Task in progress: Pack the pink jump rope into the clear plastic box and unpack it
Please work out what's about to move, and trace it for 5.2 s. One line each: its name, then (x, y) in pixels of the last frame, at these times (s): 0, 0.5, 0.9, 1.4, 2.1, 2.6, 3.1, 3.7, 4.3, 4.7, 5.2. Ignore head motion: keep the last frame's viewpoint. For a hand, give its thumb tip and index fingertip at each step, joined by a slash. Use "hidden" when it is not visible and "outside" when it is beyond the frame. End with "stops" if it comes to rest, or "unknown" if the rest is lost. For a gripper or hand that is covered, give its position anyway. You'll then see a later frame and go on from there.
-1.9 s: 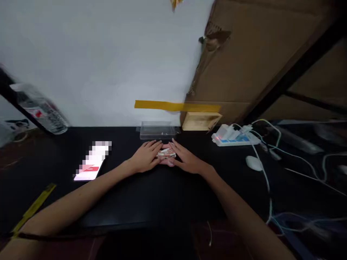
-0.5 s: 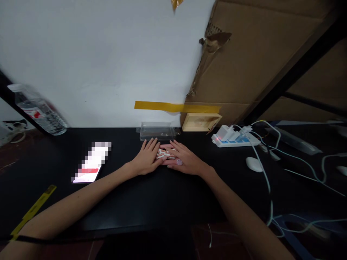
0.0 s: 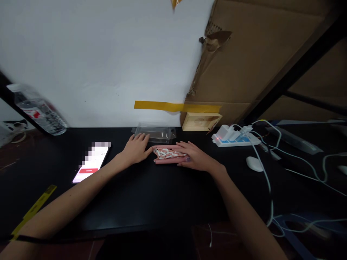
pink and white jump rope: (172, 154) (175, 153) (176, 152) (180, 150) (180, 150) (174, 151) (173, 151) (167, 150) (161, 150) stops
clear plastic box: (154, 135) (148, 136) (143, 139) (145, 143) (154, 149) stops
left hand: (155, 146)/(151, 136) (154, 149)/(150, 141) (152, 142)/(147, 131) (152, 150)/(154, 138) (162, 159)/(162, 144) (160, 158)/(161, 142) (160, 158)/(161, 143) (159, 158)/(162, 144) (161, 159)/(164, 143) (162, 160)/(164, 143) (162, 163)/(161, 142)
right hand: (179, 164)/(171, 147) (175, 164)/(172, 143) (176, 162)/(174, 142) (182, 160)/(179, 141) (181, 158)/(181, 139) (181, 150)/(180, 137) (190, 160)/(186, 140) (179, 159)/(176, 143) (169, 160)/(169, 142) (172, 157)/(170, 143) (179, 148)/(174, 143)

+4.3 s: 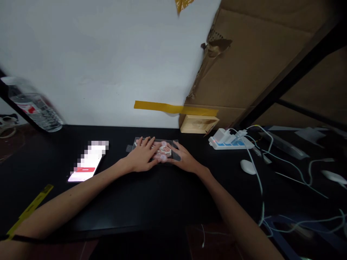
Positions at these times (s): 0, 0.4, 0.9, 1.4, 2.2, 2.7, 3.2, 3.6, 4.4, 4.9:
clear plastic box: (153, 150) (153, 150) (153, 151) (153, 151) (154, 150) (153, 151) (151, 149) (150, 148) (162, 151) (165, 152)
left hand: (159, 160)/(162, 144) (160, 160)/(162, 143) (160, 163)/(160, 143) (161, 164)/(161, 143) (162, 162)/(161, 142) (159, 164)/(160, 144) (159, 161)/(158, 142) (158, 158)/(157, 141) (148, 152)/(150, 142) (150, 155)/(152, 141)
right hand: (167, 161)/(167, 143) (170, 158)/(168, 144) (177, 149)/(172, 144) (172, 155)/(166, 150) (180, 146)/(171, 147) (167, 166)/(169, 146) (168, 162)/(169, 146) (169, 159)/(167, 146) (175, 154)/(171, 144) (176, 155)/(173, 144)

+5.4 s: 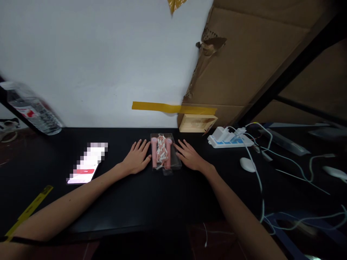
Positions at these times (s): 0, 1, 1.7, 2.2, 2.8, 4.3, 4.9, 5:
pink and white jump rope: (162, 152) (161, 152) (160, 151) (157, 152) (156, 148) (154, 149) (157, 152) (158, 152)
clear plastic box: (165, 152) (164, 152) (162, 152) (159, 154) (153, 149) (154, 149) (154, 151) (155, 152)
right hand: (176, 153)/(173, 143) (177, 153)/(173, 144) (175, 155)/(174, 143) (174, 156)/(176, 140) (174, 158)/(169, 148) (173, 161)/(172, 147) (172, 155)/(168, 148) (171, 157)/(168, 150)

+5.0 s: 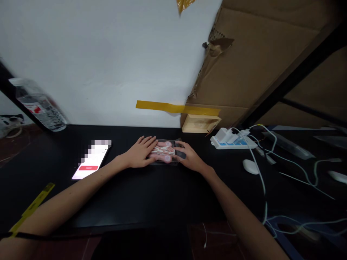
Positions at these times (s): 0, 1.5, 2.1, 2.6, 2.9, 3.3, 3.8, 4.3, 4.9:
pink and white jump rope: (161, 152) (170, 150) (170, 150) (171, 151) (171, 151) (171, 151) (171, 151) (173, 152) (180, 149)
right hand: (174, 156)/(170, 149) (189, 150)/(186, 145) (179, 159)/(172, 146) (179, 155)/(174, 143) (180, 155)/(175, 143) (180, 155)/(175, 143) (178, 157)/(173, 144) (176, 161)/(171, 147) (181, 160)/(178, 143)

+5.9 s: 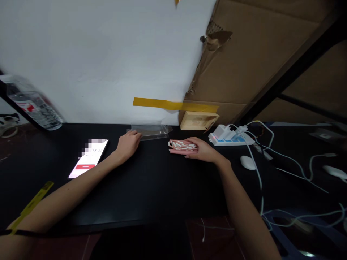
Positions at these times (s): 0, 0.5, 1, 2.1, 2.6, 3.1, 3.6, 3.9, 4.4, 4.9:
pink and white jump rope: (183, 147) (164, 151) (163, 150) (160, 150) (163, 150) (161, 149) (154, 142) (159, 156) stops
clear plastic box: (147, 132) (154, 128) stops
left hand: (140, 136)/(142, 139) (161, 155)/(162, 144) (156, 157)/(158, 144) (153, 157)/(151, 140) (160, 159)/(162, 144) (157, 155)/(159, 140) (161, 152)/(162, 149) (161, 158)/(171, 163) (161, 152)/(170, 158) (161, 156)/(171, 161)
right hand: (186, 156)/(183, 140) (162, 163)/(160, 143) (165, 162)/(164, 139) unknown

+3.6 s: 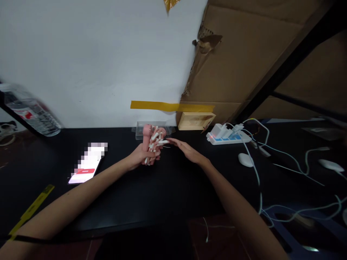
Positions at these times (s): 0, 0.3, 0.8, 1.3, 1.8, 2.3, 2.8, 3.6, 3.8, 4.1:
pink and white jump rope: (153, 144) (157, 157) (157, 156) stops
left hand: (160, 153)/(161, 150) (160, 159)/(170, 163) (159, 153)/(169, 159) (160, 158)/(169, 161) (160, 157)/(168, 159) (161, 157)/(169, 162) (161, 156)/(174, 157) (162, 157)/(174, 159) stops
right hand: (176, 142)/(165, 139) (169, 128)/(146, 140) (162, 129)/(147, 132) (162, 133)/(146, 136) (156, 139)/(148, 138) (163, 140)/(151, 135) (161, 138)/(149, 134) (162, 134)/(146, 136) (163, 131)/(146, 136) (163, 130)/(146, 135)

